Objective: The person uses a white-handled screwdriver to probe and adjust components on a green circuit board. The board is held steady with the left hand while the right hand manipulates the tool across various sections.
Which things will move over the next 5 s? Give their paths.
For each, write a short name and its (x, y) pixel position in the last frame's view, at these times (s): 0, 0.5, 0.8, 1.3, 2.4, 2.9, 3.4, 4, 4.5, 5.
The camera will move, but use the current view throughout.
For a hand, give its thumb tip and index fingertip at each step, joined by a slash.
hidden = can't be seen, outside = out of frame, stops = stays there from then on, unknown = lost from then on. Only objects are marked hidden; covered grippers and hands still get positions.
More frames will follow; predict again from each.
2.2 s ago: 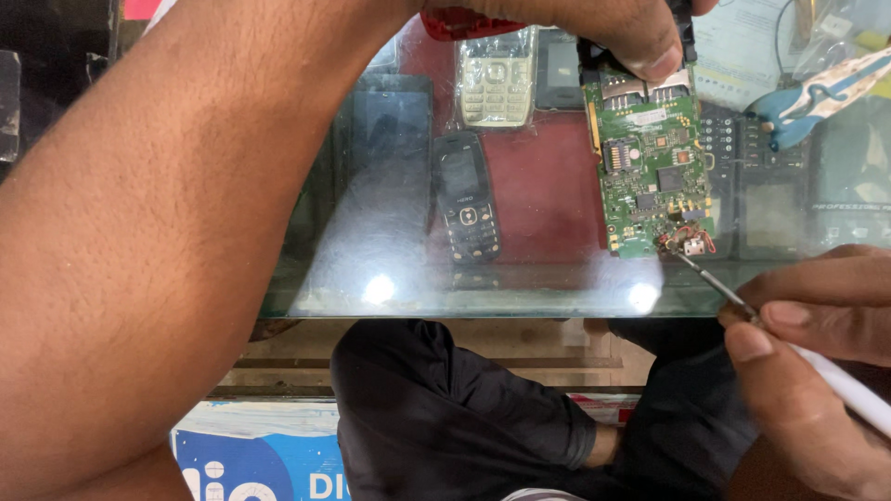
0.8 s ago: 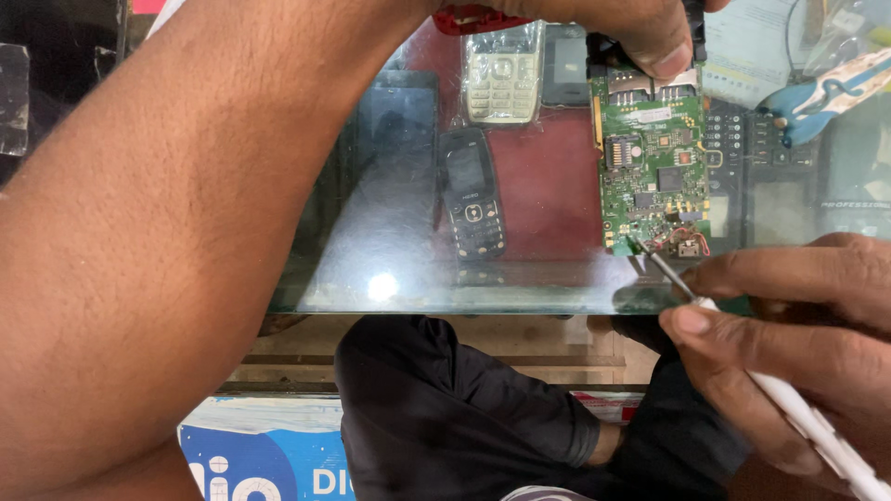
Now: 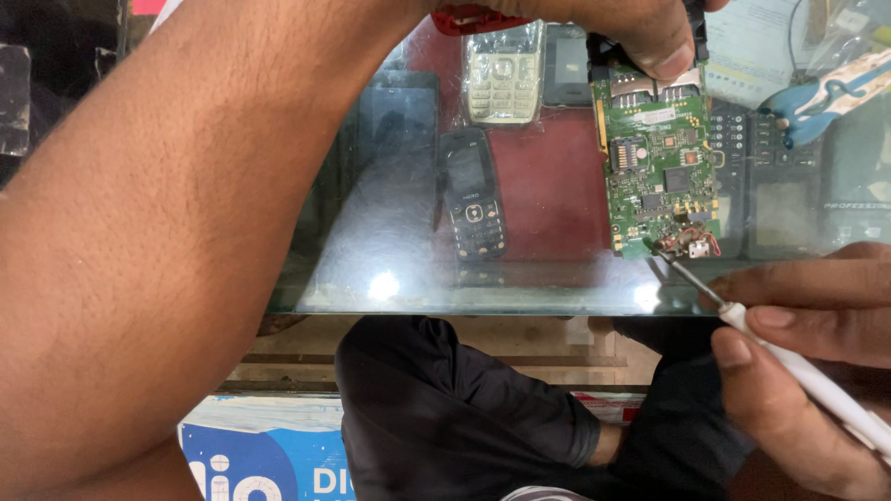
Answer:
white-handled screwdriver: (780, 354) (798, 357) (786, 357) (769, 352) (801, 336) (814, 298) (847, 310) (830, 311) (834, 319) (793, 316)
left hand: (663, 70)/(622, 42) (671, 68)/(639, 37) (669, 69)/(637, 38) (668, 73)/(662, 29) (672, 75)/(645, 42) (672, 78)/(654, 44) (674, 70)/(625, 35) (676, 75)/(658, 44) (657, 78)/(637, 58) (680, 82)/(688, 39)
right hand: (729, 337)/(757, 327) (723, 317)/(748, 303) (736, 325)/(760, 317) (705, 316)/(735, 318) (730, 326)/(756, 305) (781, 300)/(802, 288) (802, 301)/(800, 296) (783, 317)/(803, 298) (756, 318)/(774, 296) (752, 325)/(775, 302)

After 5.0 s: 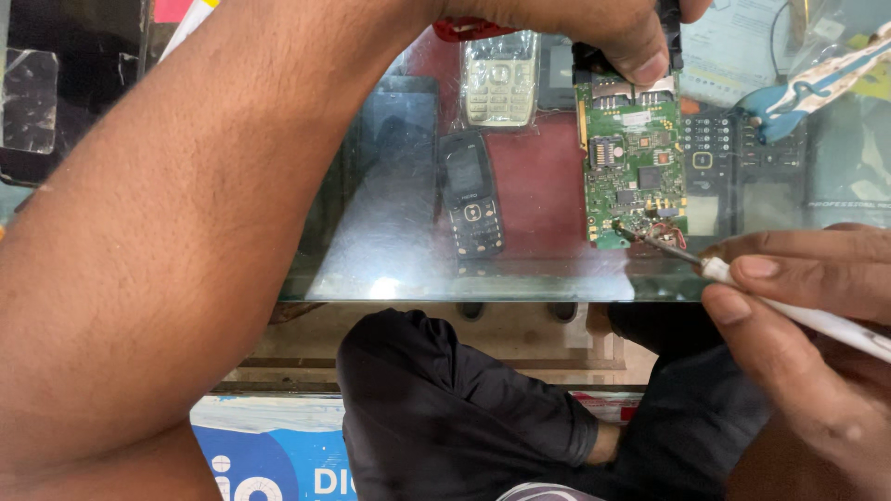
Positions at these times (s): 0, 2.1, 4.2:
white-handled screwdriver: (774, 301) (791, 312) (819, 313)
right hand: (736, 311)/(757, 288) (751, 307)/(753, 293) (768, 298)/(754, 299)

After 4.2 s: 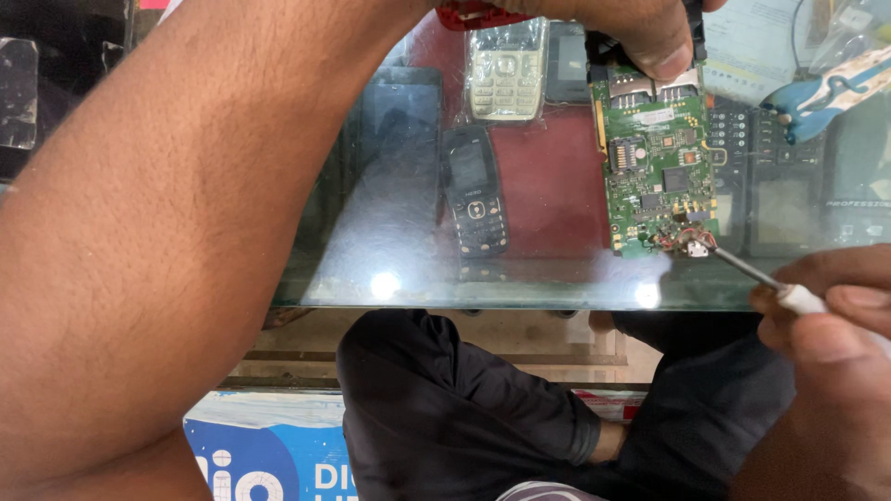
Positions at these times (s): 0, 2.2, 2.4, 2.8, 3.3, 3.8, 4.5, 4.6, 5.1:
white-handled screwdriver: (844, 326) (795, 337) (815, 339) (803, 343) (812, 329) (819, 340) (811, 322) (864, 334) (847, 313)
green phone circuit board: (654, 149) (643, 151) (642, 154) (638, 152) (647, 154) (649, 150) (622, 142) stops
left hand: outside (637, 62)/(607, 24) (658, 88)/(631, 45) (663, 87)/(642, 47) (680, 89)/(634, 40) (657, 83)/(632, 30) (640, 83)/(651, 13) stops
right hand: (791, 309)/(774, 308) (750, 331)/(759, 328) (767, 322)/(765, 320) (758, 324)/(759, 305) (767, 313)/(773, 314) (756, 306)/(758, 307) (782, 310)/(810, 291) (837, 314)/(849, 281) (761, 279)/(796, 276)

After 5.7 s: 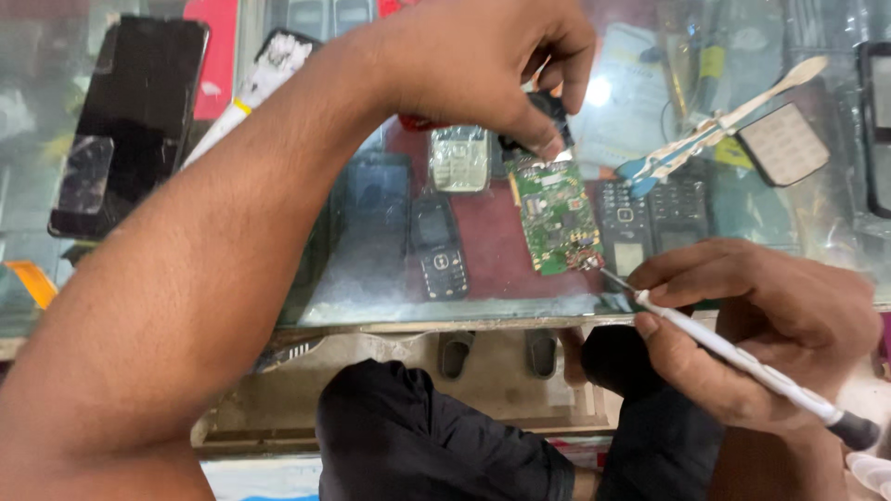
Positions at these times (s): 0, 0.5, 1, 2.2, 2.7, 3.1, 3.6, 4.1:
white-handled screwdriver: (724, 348) (726, 324) (712, 321) (710, 346) (727, 301) (750, 315) (704, 357) (703, 337)
green phone circuit board: (551, 196) (560, 179) (561, 177) (577, 172) (573, 179) stops
left hand: (552, 160)/(562, 107) (567, 139)/(576, 90) (570, 136)/(575, 95) (572, 124)/(559, 113) (575, 128)/(581, 85) (570, 133)/(578, 93) (565, 132)/(540, 137) (568, 136)/(553, 132)
right hand: (649, 302)/(669, 285) (668, 292)/(699, 281) (653, 303)/(671, 305) (666, 298)/(688, 298) (674, 261)/(671, 283) (715, 293)/(716, 284) (657, 308)/(668, 305) (656, 299)/(676, 297)

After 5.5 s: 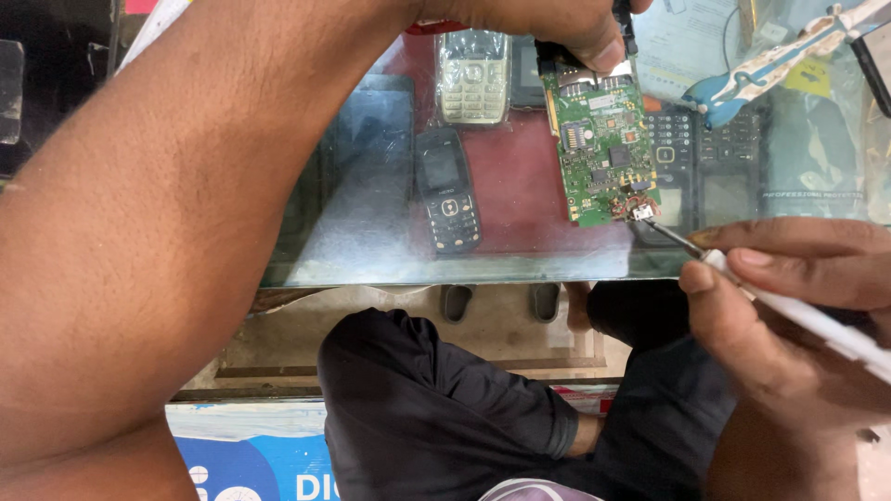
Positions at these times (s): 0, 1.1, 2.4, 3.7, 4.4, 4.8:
white-handled screwdriver: (782, 303) (776, 325) (766, 323) (773, 326) (767, 331) (773, 325)
left hand: (618, 72)/(627, 11) (612, 85)/(593, 77) (599, 74)/(577, 81) (609, 80)/(591, 70) (605, 82)/(573, 68) (602, 85)/(577, 66)
right hand: (699, 267)/(738, 275) (700, 275)/(716, 300) (711, 267)/(725, 281) (712, 265)/(722, 292) (707, 276)/(723, 290) (700, 278)/(715, 298)

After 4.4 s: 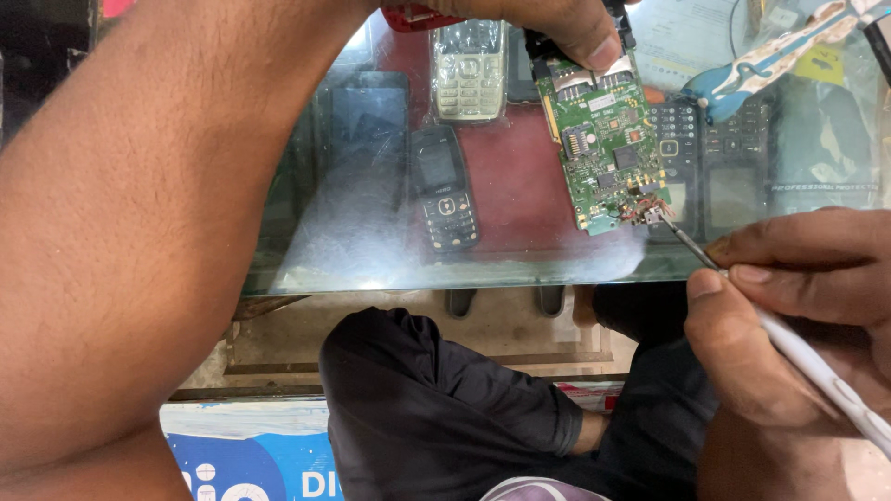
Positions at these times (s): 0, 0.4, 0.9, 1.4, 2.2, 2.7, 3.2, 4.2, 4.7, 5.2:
white-handled screwdriver: (777, 331) (784, 327) (799, 321) (780, 328) (777, 321) (778, 324) (762, 334) (778, 333) (761, 328) (768, 323)
left hand: (604, 70)/(571, 56) (601, 73)/(576, 53) (603, 73)/(586, 48) (604, 79)/(573, 61) (597, 74)/(559, 56) (604, 68)/(585, 57) (595, 61)/(570, 64) (605, 70)/(585, 49) (587, 71)/(551, 44) unknown
right hand: (713, 274)/(731, 289) (705, 277)/(721, 298) (734, 284)/(759, 307) (706, 258)/(718, 283) (717, 258)/(727, 264) (719, 283)/(730, 293) (693, 277)/(701, 279) (718, 276)/(734, 281) (705, 261)/(731, 265) (710, 272)/(744, 275)

